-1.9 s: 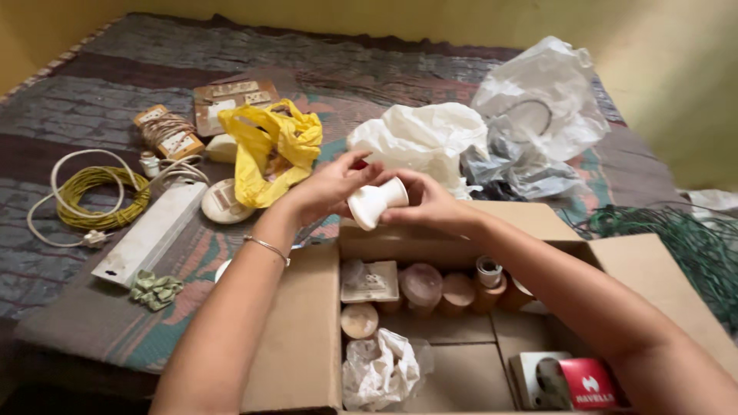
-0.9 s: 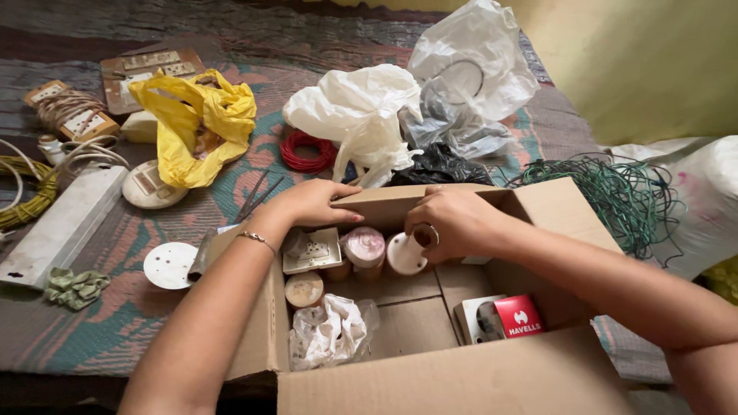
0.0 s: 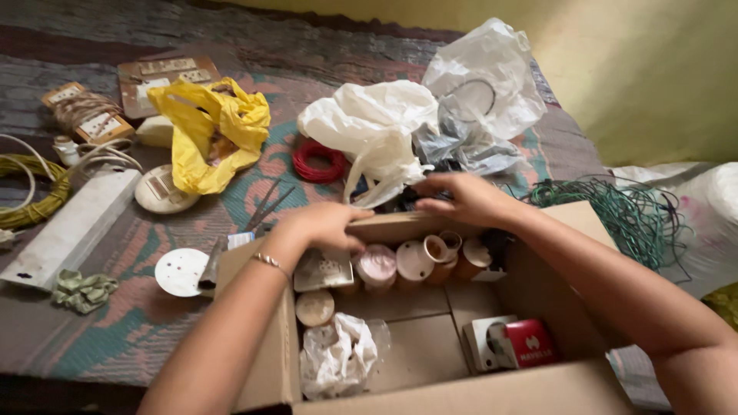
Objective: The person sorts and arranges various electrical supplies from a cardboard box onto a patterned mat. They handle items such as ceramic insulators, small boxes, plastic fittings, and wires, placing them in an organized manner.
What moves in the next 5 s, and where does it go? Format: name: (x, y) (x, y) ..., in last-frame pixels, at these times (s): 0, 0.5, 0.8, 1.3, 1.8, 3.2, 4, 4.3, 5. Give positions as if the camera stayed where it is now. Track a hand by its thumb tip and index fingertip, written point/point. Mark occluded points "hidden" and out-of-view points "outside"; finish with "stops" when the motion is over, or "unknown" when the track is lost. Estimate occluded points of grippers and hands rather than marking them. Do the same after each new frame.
opaque white plastic bag: (369, 129) (369, 126) (397, 107) (392, 119) (382, 108) (395, 102) stops
small red and white box: hidden hidden (361, 171) (368, 199) (361, 154) (409, 163) (399, 161) (408, 161) (404, 189)
large cardboard box: (427, 309) (422, 300) (414, 289) (412, 312) stops
left hand: (311, 137)/(313, 109) (311, 144)/(310, 113) (320, 139)/(323, 108) (370, 156)/(352, 139) (383, 143)/(361, 115) (396, 110)/(386, 90) (390, 117)/(380, 91) (403, 121)/(388, 93) (398, 146)/(380, 120)
right hand: (461, 122)/(453, 93) (405, 131)/(398, 107) (423, 104)/(429, 87) (430, 113)/(447, 95) (413, 102)/(431, 86) (501, 95)/(504, 55) (478, 95)/(482, 56) (488, 79)/(498, 43) (491, 87)/(501, 50)

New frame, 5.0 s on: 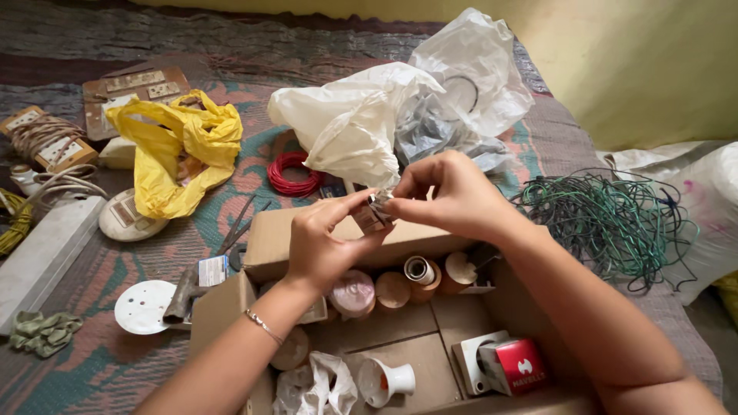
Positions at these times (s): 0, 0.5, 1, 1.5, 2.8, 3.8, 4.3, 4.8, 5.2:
small red and white box: (370, 214) (364, 218) (366, 213) (366, 212) (363, 206) (362, 201) (362, 203) (364, 207) (371, 240)
left hand: (367, 161)/(337, 138) (365, 165)/(330, 145) (363, 161)/(327, 136) (360, 168)/(335, 141) (334, 155)/(320, 133) (364, 158)/(337, 137) (370, 159)/(342, 139) (378, 170)/(339, 141) (354, 175)/(329, 164)
right hand: (462, 94)/(465, 55) (447, 108)/(451, 71) (440, 110)/(435, 78) (433, 116)/(434, 80) (439, 107)/(435, 70) (445, 110)/(445, 78) (441, 110)/(436, 69) (436, 118)/(441, 84) (439, 137)/(459, 124)

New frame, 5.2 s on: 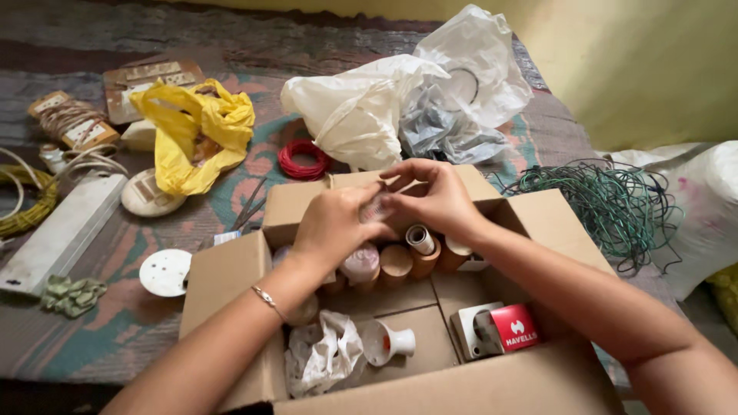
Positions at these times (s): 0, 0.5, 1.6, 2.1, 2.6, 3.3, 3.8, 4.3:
small red and white box: (375, 210) (389, 234) (329, 241) (329, 250) (326, 261) stops
small blue box: hidden hidden hidden hidden (328, 174) (338, 170) (344, 168) (386, 203)
large cardboard box: (406, 300) (406, 300) (406, 300) (406, 300) (406, 297) (410, 266) (405, 281) (420, 306)
left hand: (361, 147)/(341, 129) (327, 140)/(320, 120) (334, 139)/(315, 126) (338, 138)/(315, 130) (295, 133)/(284, 118) (359, 147)/(336, 128) (327, 124)/(312, 99) (378, 143)/(329, 108)
right hand: (439, 111)/(457, 92) (419, 150)/(419, 122) (355, 173)/(353, 149) (340, 198)/(346, 177) (412, 104)/(398, 77) (393, 111)/(400, 91) (409, 113)/(405, 91) (413, 117)/(449, 94)

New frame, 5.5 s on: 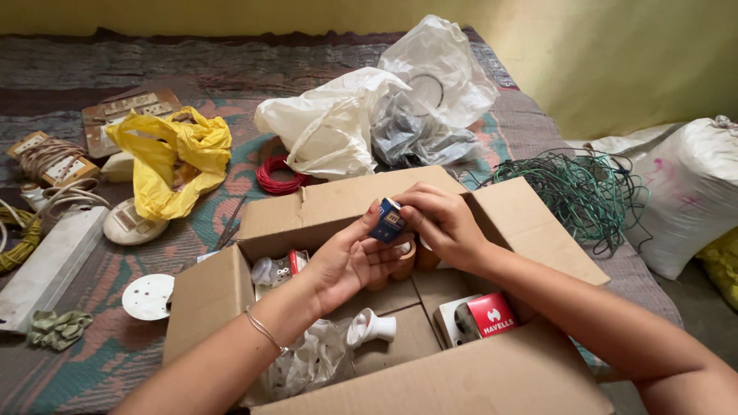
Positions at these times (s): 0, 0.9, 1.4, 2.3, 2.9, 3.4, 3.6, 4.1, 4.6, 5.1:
small blue box: (389, 221) (368, 317) (363, 277) (353, 191) (345, 162) (351, 171) (352, 160) (337, 173) (327, 170) (343, 177)
left hand: (414, 198)/(365, 167) (288, 135)/(269, 119) (282, 168)/(257, 146) (347, 158)/(330, 134) (365, 132)/(330, 103) (353, 127)/(318, 95) (337, 124)/(309, 95) (327, 132)/(316, 107) (334, 128)/(326, 107) (330, 122)/(307, 96)
right hand: (426, 155)/(437, 133) (404, 160)/(420, 140) (347, 258)/(378, 238) (403, 108)/(399, 83) (401, 87)/(407, 54) (388, 95)/(404, 67) (376, 105)/(394, 80) (391, 100)/(402, 76) (391, 98)/(397, 77) (404, 114)/(394, 82)

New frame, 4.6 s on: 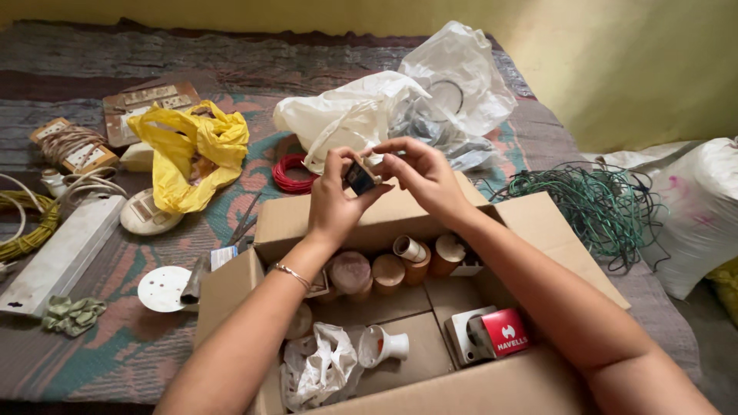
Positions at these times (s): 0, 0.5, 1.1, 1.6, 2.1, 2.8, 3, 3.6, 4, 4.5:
small blue box: (360, 176) (374, 184) (375, 196) (382, 188) (355, 168) (326, 147) (327, 165) (346, 193) (350, 196) (355, 199)
black metal ball bearing: hidden hidden hidden hidden hidden (384, 186) (388, 190) (393, 188) (395, 177) (370, 199)
left hand: (359, 132)/(356, 112) (357, 126)/(339, 101) (336, 92)/(327, 72) (325, 87)/(306, 58) (356, 101)/(331, 64) (334, 122)/(307, 97) (331, 130)/(313, 111) (343, 153)/(327, 125) (357, 149)/(327, 135) (361, 158)/(335, 146)
right hand: (421, 106)/(432, 86) (432, 122)/(428, 91) (377, 144)/(401, 126) (368, 147)/(401, 125) (374, 147)/(398, 130) (398, 122)/(430, 91) (415, 121)/(427, 81) (425, 108)/(421, 79) (415, 118)/(417, 81) (400, 128)/(419, 93)

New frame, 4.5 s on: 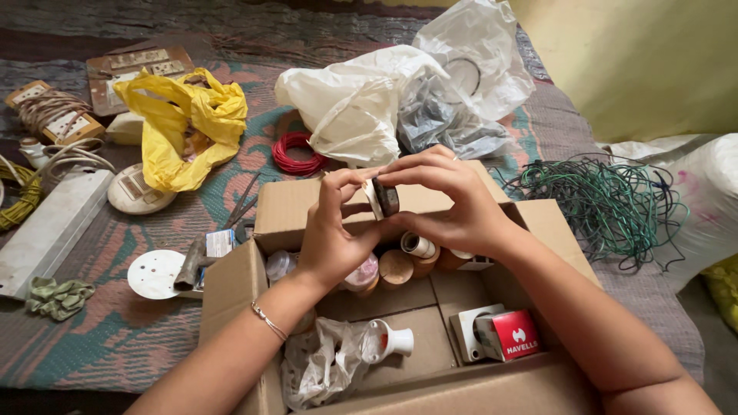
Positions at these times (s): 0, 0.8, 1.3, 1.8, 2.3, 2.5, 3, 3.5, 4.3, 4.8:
small blue box: (374, 199) (394, 217) (394, 224) (390, 223) (333, 257) (278, 277) (400, 254) (462, 233) (480, 295) (474, 293)
black metal ball bearing: (387, 197) (403, 216) hidden hidden hidden hidden hidden hidden hidden hidden
left hand: (376, 146)/(351, 135) (366, 138)/(352, 116) (380, 137)/(345, 123) (363, 131)/(318, 118) (262, 124)/(265, 101) (249, 115)/(220, 92) (260, 155)/(259, 143) (431, 257)/(389, 226) (429, 238)/(400, 220) (324, 124)/(316, 100)
right hand: (425, 116)/(457, 78) (456, 105)/(464, 65) (431, 110)/(450, 80) (447, 116)/(470, 95) (345, 138)/(375, 113) (294, 168)/(310, 148) (417, 160)/(428, 138) (461, 144)/(498, 122) (441, 238)/(474, 216) (435, 119)/(439, 95)

